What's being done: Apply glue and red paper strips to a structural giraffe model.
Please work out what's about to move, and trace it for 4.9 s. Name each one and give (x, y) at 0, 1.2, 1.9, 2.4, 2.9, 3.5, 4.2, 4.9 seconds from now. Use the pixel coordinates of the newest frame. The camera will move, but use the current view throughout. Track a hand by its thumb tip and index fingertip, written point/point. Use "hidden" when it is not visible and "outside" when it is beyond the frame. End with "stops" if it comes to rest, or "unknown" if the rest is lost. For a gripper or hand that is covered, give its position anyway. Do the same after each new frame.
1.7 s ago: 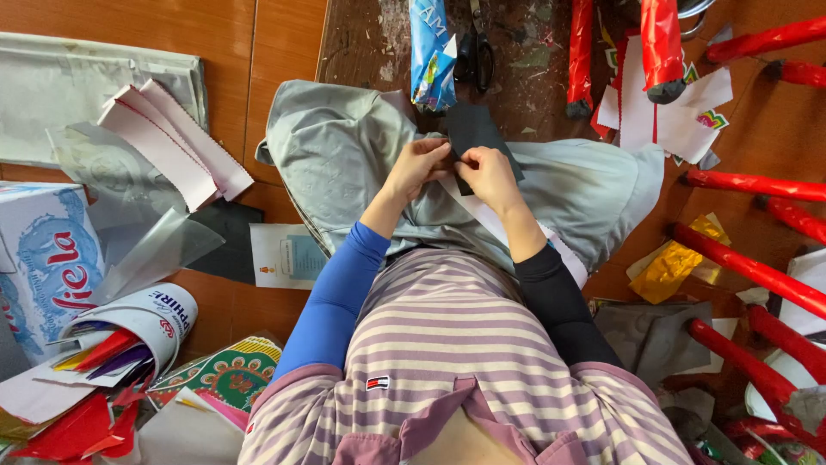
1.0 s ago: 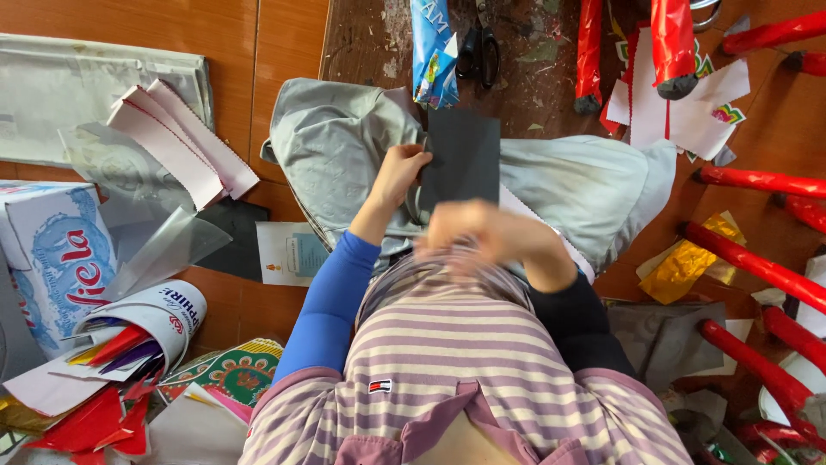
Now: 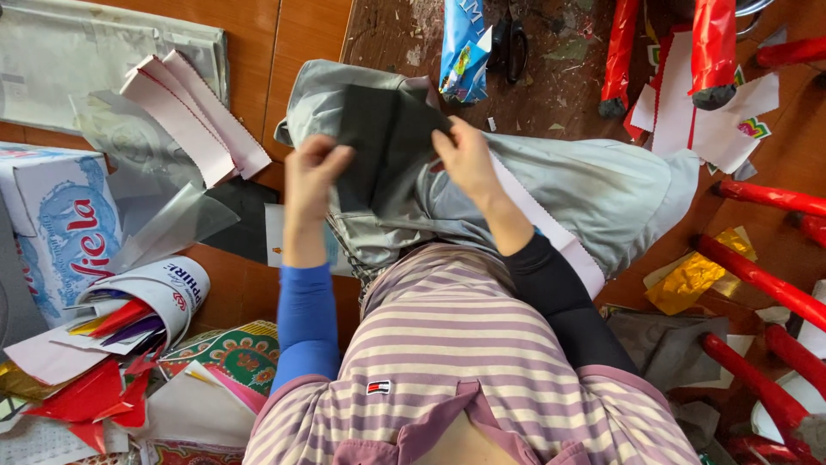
black paper sheet: (365, 142) (240, 166) stops
black paper sheet: (413, 139) (516, 120) (494, 151) (456, 120) (453, 102) (452, 68) (477, 74) (490, 75)
paper-covered giraffe model: (465, 41) (465, 41) (465, 41) (465, 41) (465, 41) (465, 41) outside outside
left hand: (349, 153)/(341, 145) (410, 150)/(431, 138) (457, 148)/(450, 130) (418, 110)/(426, 95) (417, 80)/(450, 86) (452, 77)/(454, 62) (471, 37)/(465, 13) (484, 42)/(479, 27)
right hand: (433, 133)/(432, 128) (479, 138)/(497, 106) (518, 130)/(521, 114) (493, 81)/(500, 63) (510, 137)/(521, 72) (483, 47)/(495, 46) (476, 34)/(491, 26) (562, 44)/(548, 35)

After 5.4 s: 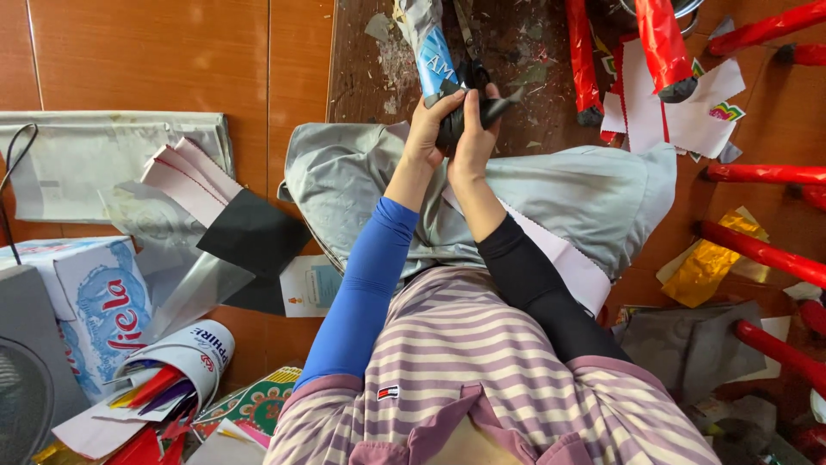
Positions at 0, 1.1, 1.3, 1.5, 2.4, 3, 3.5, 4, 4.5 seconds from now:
black paper sheet: (462, 120) (448, 117) (446, 109) (443, 115) (405, 141) (405, 140) (415, 138) (425, 129) (428, 138)
red paper strip with white back: hidden hidden hidden hidden (605, 153) (635, 55) (700, 56) (542, 128) (494, 136)
paper-covered giraffe model: (430, 45) (421, 19) (422, 34) (430, 39) outside outside outside outside outside
left hand: (459, 92)/(456, 85) (445, 84)/(454, 76) (453, 81)/(458, 78) (454, 89)/(451, 81) (407, 109)/(414, 118) (406, 109)/(420, 113) (415, 108)/(426, 117) (414, 84)/(431, 83) (385, 62)/(425, 80)
right hand: (476, 93)/(489, 80) (398, 41)/outside (405, 24)/outside (469, 43)/(480, 6) (614, 128)/(612, 123) outside outside (434, 108)/(413, 83) (424, 119)/(404, 97)

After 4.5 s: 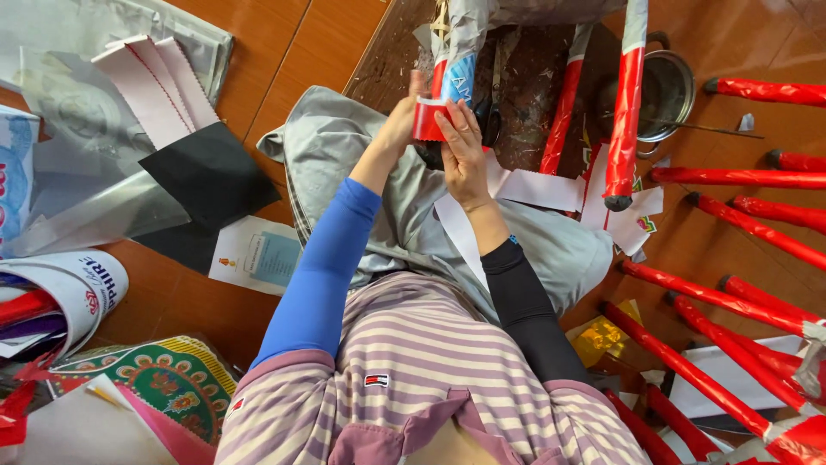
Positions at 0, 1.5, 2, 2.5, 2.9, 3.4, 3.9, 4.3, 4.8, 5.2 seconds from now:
black paper sheet: (430, 154) hidden hidden (447, 151) (447, 154) stops
red paper strip with white back: (497, 174) (483, 119) (486, 121) (478, 121) (502, 133) (501, 142) (441, 86) (428, 87) (384, 106) (330, 86)
paper-covered giraffe model: (516, 10) outside outside (461, 35) (468, 35) (459, 51) (467, 42) (467, 30) (474, 22) outside
left hand: (417, 69)/(444, 100) (415, 108)/(412, 97) (449, 116)/(456, 120) (461, 123)/(461, 118) (447, 120)/(457, 114) (427, 115)/(455, 128) (395, 112)/(343, 82) (407, 134)/(437, 141) (356, 101)/(318, 92) (274, 83)/(265, 84)
right hand: (445, 138)/(438, 112) (494, 126)/(498, 120) (495, 125)/(495, 119) (501, 154)/(489, 164) (453, 119)/(491, 96) (434, 115)/(433, 105) (438, 121)/(442, 104) (434, 121)/(435, 108) (433, 124)/(442, 104) (443, 126)/(454, 101)

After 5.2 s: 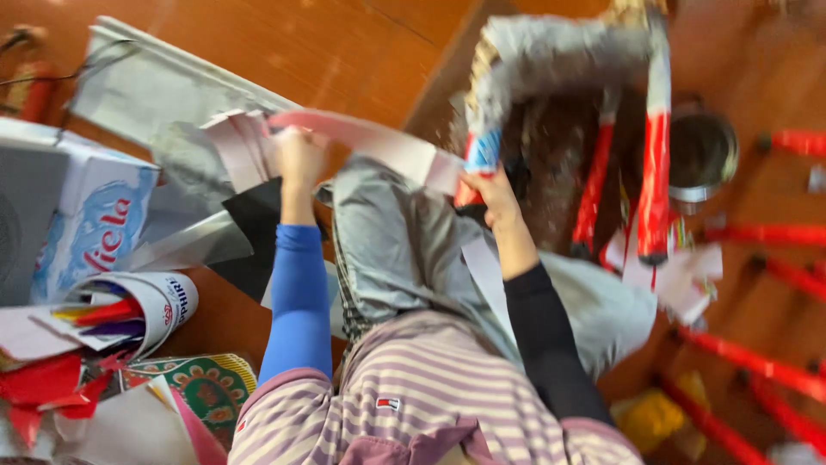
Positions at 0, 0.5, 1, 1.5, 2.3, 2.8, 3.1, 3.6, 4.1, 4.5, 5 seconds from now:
black paper sheet: (464, 205) (464, 198) (462, 202) (459, 206) (464, 208) (467, 217) (470, 212) (461, 213) (449, 215) (449, 220) (452, 225)
red paper strip with white back: (368, 136) (373, 135) (456, 178) (509, 141) (527, 168) (505, 171) (492, 166) (416, 127) (553, 154) (514, 162) (456, 165)
paper-covered giraffe model: (561, 54) (558, 49) (570, 68) (495, 90) (484, 98) (487, 109) (488, 106) (490, 100) (491, 90) (517, 89) (550, 80)
left hand: (323, 130)/(316, 132) (411, 137)/(406, 132) (516, 88)/(525, 80) (461, 160)/(459, 155) (486, 179)/(480, 169) (485, 186)/(485, 170) (486, 188)/(476, 161) (404, 106)/(352, 80) (507, 137)/(513, 89) (483, 176)/(462, 147) (475, 171)/(448, 125)
right hand: (463, 174)/(475, 154) (455, 161)/(469, 140) (444, 177)/(461, 161) (498, 161)/(496, 157) (583, 198)/(558, 212) (476, 154)/(501, 152) (468, 157)/(463, 162) (459, 153)/(464, 146) (490, 158)/(480, 165) (491, 180)/(482, 190) (479, 141)/(451, 148)

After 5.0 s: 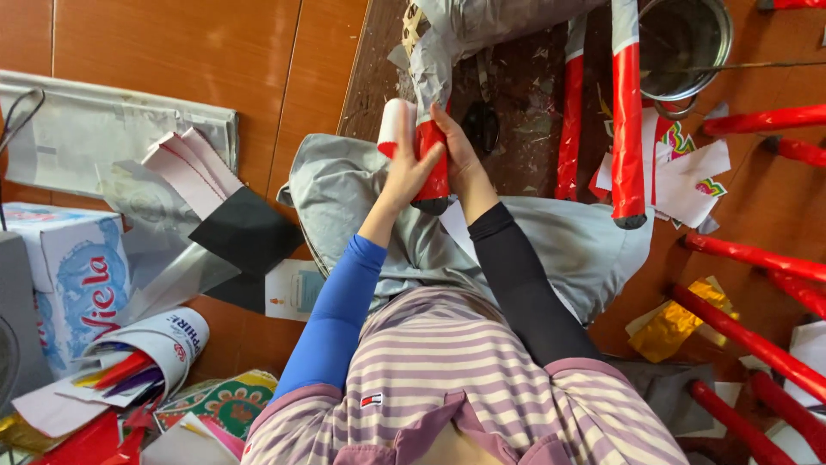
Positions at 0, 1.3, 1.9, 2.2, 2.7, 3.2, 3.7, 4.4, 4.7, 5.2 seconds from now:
black paper sheet: (431, 204) (433, 210) (425, 221) (427, 215) (428, 214) (428, 212) (429, 218) (441, 198) (446, 197) (441, 209)
red paper strip with white back: (419, 139) (439, 161) (426, 147) (425, 143) (427, 129) (428, 137) (429, 140) (445, 119) (448, 115) (432, 132)
paper-covered giraffe model: (497, 15) outside (517, 5) outside outside outside (514, 4) outside outside (514, 3)
left hand: (440, 142)/(398, 100) (453, 128)/(409, 83) (408, 51)/(382, 9) (385, 29)/(383, 41) (423, 66)/(414, 50) (436, 64)/(431, 43) (442, 61)/(428, 39) (391, 90)/(370, 78) (424, 110)/(461, 122) (393, 73)/(404, 54)
right hand: (437, 107)/(411, 121) (445, 70)/(433, 74) (447, 75)/(413, 87) (448, 76)/(414, 101) (448, 73)/(417, 100) (446, 76)/(422, 79) (447, 98)/(426, 102) (437, 152)/(448, 112) (437, 159)/(452, 112) (468, 165)/(501, 118)

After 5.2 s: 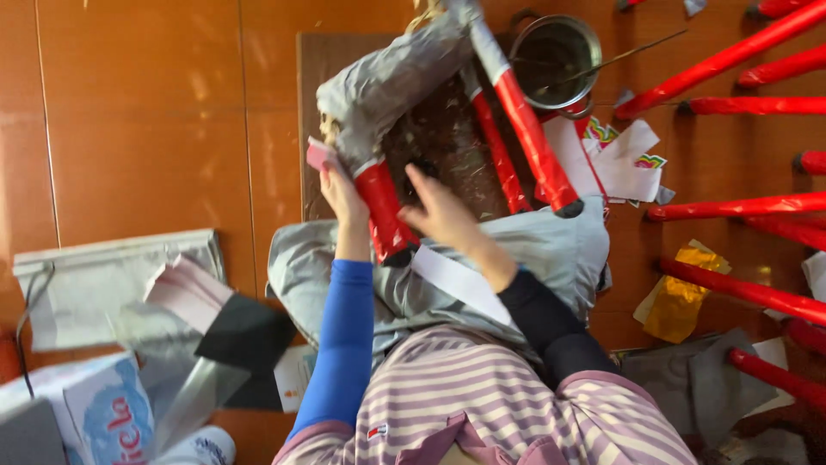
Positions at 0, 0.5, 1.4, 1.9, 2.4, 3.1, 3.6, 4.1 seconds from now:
red paper strip with white back: (374, 194) (372, 196) (384, 194) (395, 185) (397, 182) (386, 189) (381, 181) (385, 174)
long thin glue stick: (617, 58) (617, 58) (552, 88) (360, 175) (345, 154) (566, 90) (551, 111) (551, 111)
left hand: (325, 159)/(330, 142) (321, 153)/(330, 140) (328, 158)/(324, 141) (324, 152)/(333, 135) (330, 149)/(340, 137) (313, 147)/(342, 127) (313, 142)/(354, 122) (351, 144)/(333, 131)
right hand: (404, 208)/(415, 162) (616, 65)/(621, 35) (586, 117)/(574, 127) (398, 184)/(384, 171) (391, 168)/(379, 156) (596, 103)/(590, 92) (340, 141)/(361, 131) (364, 113)/(377, 121)

